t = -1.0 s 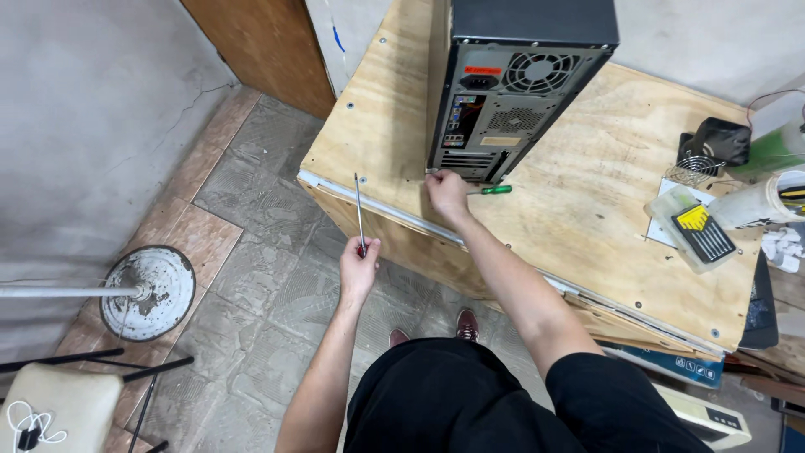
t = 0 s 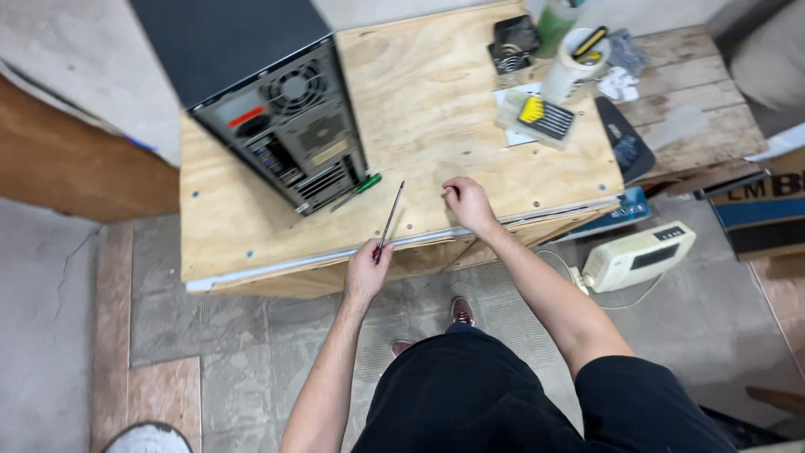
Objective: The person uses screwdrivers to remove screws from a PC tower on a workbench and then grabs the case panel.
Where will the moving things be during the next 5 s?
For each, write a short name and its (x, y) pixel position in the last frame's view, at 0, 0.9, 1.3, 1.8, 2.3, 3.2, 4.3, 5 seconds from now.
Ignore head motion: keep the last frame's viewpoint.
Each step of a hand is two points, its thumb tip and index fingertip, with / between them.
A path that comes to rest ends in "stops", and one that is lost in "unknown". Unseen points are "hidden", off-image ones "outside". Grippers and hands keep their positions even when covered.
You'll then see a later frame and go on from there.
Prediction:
red-handled screwdriver: (387, 226) (441, 181) (502, 178) (510, 189) stops
green-handled screwdriver: (358, 190) (358, 190) (358, 190) (358, 190) (358, 190) (493, 165) (503, 170) hidden
left hand: (392, 246)/(390, 244) (443, 201)/(436, 206) (493, 200)/(489, 190) (487, 189)/(480, 187) (387, 221)/(387, 221) (499, 178)/(488, 177) (493, 181)/(484, 185) (522, 162)/(519, 158)
right hand: (447, 188)/(443, 185) (544, 154)/(542, 151) (548, 158)/(547, 153) (515, 161)/(513, 157) (388, 191)/(376, 178) (553, 159)/(551, 155) (544, 161)/(547, 153) (537, 152)/(538, 156)

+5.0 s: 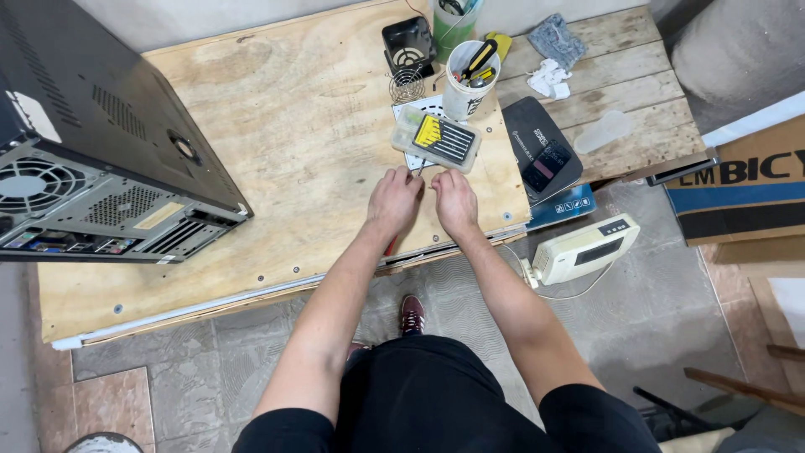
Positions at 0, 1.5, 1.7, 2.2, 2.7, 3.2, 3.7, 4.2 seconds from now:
left hand: (418, 189)/(416, 185) (430, 177)/(429, 177) (429, 180)/(430, 179) (431, 180)/(430, 179) (428, 181)/(428, 174) (318, 202)/(318, 193) (103, 274)/(99, 273) (40, 239)/(37, 226)
right hand: (432, 180)/(435, 182) (436, 182)/(435, 175) (436, 183)/(434, 175) (437, 182)/(436, 176) (436, 184)/(437, 177) (319, 188)/(317, 182) (152, 245)/(144, 235) (83, 242)/(98, 238)

